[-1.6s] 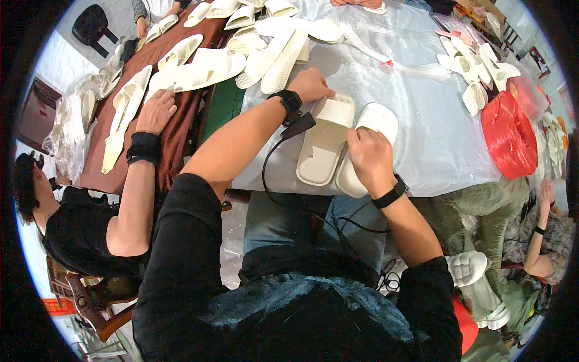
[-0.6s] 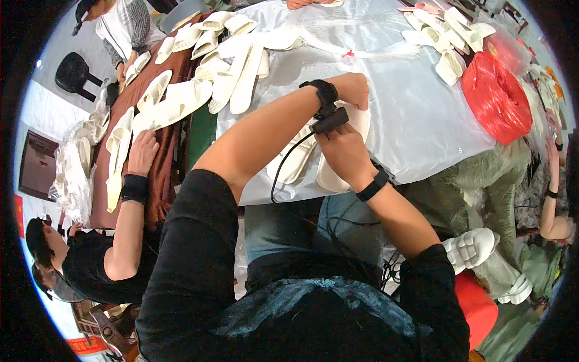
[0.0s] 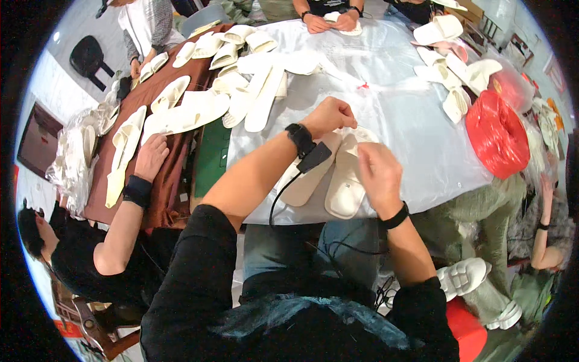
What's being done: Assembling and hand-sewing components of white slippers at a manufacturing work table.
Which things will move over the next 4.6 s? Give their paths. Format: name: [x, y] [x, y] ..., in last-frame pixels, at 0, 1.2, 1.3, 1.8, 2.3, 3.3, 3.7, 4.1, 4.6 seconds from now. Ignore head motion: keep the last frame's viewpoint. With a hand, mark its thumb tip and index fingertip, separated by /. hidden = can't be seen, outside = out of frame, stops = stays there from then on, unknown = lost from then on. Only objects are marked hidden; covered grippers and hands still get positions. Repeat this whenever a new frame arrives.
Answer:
thin clear plastic thread: [356, 134] [316, 102] [314, 103] [314, 105] stops
left hand: [356, 125]/[352, 125] [305, 104]/[309, 101] [303, 105]/[308, 103] stops
right hand: [358, 156]/[356, 148] [325, 99]/[328, 100] [323, 104]/[326, 106] [320, 110]/[321, 108] [320, 107]/[320, 106] [319, 108]/[319, 105] [318, 108]/[318, 105] [317, 109]/[317, 107] [314, 110]/[316, 110]

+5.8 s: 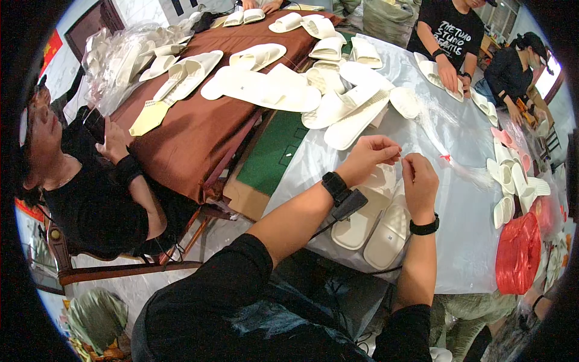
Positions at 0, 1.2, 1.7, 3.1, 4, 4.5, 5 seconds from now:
cream slide slipper: [363, 210] [363, 210] [363, 210] [363, 210] [358, 201] [477, 204] [535, 232]
white quilted slide slipper: [389, 229] [389, 229] [389, 229] [389, 229] [396, 214] [505, 210] [533, 261]
thin clear plastic thread: [402, 154] [385, 139] [383, 136] [390, 151] hidden hidden [276, 158]
left hand: [397, 150]/[400, 152] [372, 138]/[377, 139] [368, 135]/[374, 135] [381, 145]/[384, 146] [82, 228]/[92, 233] [255, 213]/[258, 212] [309, 232]/[310, 230]
right hand: [407, 162]/[408, 160] [391, 159]/[395, 158] [391, 157]/[395, 158] [395, 162]/[399, 162] [366, 223]/[373, 199] [484, 211]/[490, 214] [521, 238]/[527, 241]

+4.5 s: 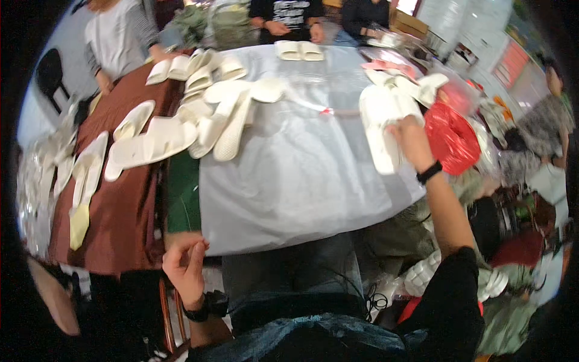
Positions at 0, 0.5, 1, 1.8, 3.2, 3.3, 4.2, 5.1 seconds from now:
cream slide slipper: [378, 129] [455, 117] stops
white quilted slide slipper: [408, 118] [472, 138] [464, 142] stops
large cream slide slipper: [156, 143] [156, 143] [156, 143] [172, 133] [282, 188] stops
cream textured slide slipper: [131, 125] [131, 125] [131, 125] [136, 120] [317, 171] stops
left hand: [200, 243]/[201, 240] [250, 234]/[250, 231] [281, 208]/[284, 206] [159, 117]/[158, 103] [315, 197]/[312, 172] [303, 206]/[304, 187] [265, 225]/[266, 218] [259, 147]/[261, 138]
right hand: [390, 131]/[399, 129] [447, 130]/[454, 129] [287, 201]/[271, 194] [354, 199]/[352, 207] [352, 166]/[349, 169] [360, 170]/[359, 171] [400, 193]/[396, 197] [322, 186]/[327, 187]

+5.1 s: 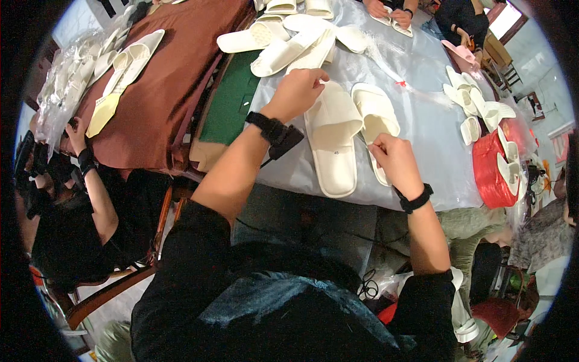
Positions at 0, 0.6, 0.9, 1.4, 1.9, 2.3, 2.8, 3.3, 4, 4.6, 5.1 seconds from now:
thin clear plastic thread: hidden hidden hidden hidden hidden hidden [332, 80] [324, 96] [317, 106] [301, 116] [298, 124]
left hand: [321, 85]/[326, 77] [337, 94]/[326, 96] [341, 98]/[335, 104] [338, 98]/[328, 104] [341, 99]/[333, 105] [345, 100]/[342, 101] [329, 75]/[328, 76] [323, 91]/[323, 93] [312, 106]/[311, 101] [292, 115]/[292, 110] [285, 118]/[285, 115]
right hand: [372, 148]/[375, 151] [350, 131]/[347, 132] [350, 134]/[349, 122] [348, 133]/[348, 117] [346, 132]/[346, 113] [350, 126]/[350, 117] [352, 127]/[353, 119] [340, 137]/[333, 116] [347, 146]/[343, 137] [352, 148]/[353, 144] [358, 145]/[358, 143]

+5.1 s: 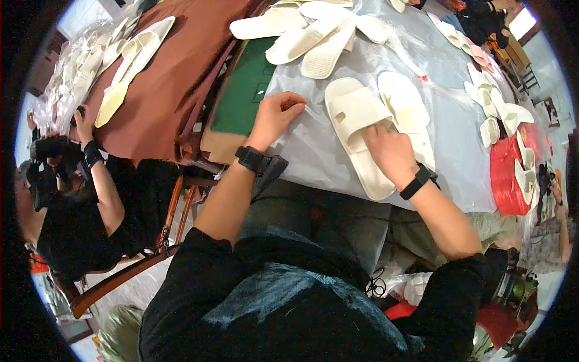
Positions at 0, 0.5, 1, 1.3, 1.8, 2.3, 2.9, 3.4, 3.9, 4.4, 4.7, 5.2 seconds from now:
right hand: [376, 139]/[377, 137] [402, 143]/[404, 136] [385, 134]/[387, 130] [375, 138]/[379, 135] [383, 142]/[380, 132] [384, 143]/[383, 140] [402, 150]/[408, 151] [384, 131]/[392, 133] [378, 126]/[387, 129] stops

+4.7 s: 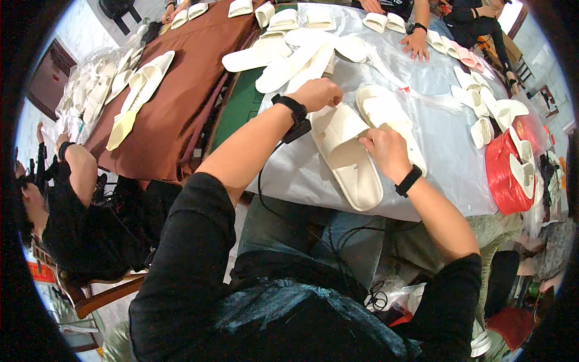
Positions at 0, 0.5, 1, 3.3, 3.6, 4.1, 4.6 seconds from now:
left hand: [331, 103]/[333, 103] [366, 93]/[382, 93] [365, 90]/[363, 92] [338, 106]/[337, 102] [335, 110]/[335, 106] [323, 107]/[321, 104] [324, 106]/[319, 105]
right hand: [363, 141]/[371, 143] [366, 142]/[374, 143] [382, 145]/[385, 138] [351, 108]/[355, 109] [353, 108]/[356, 108] [359, 100]/[361, 101] [357, 103]/[359, 103]

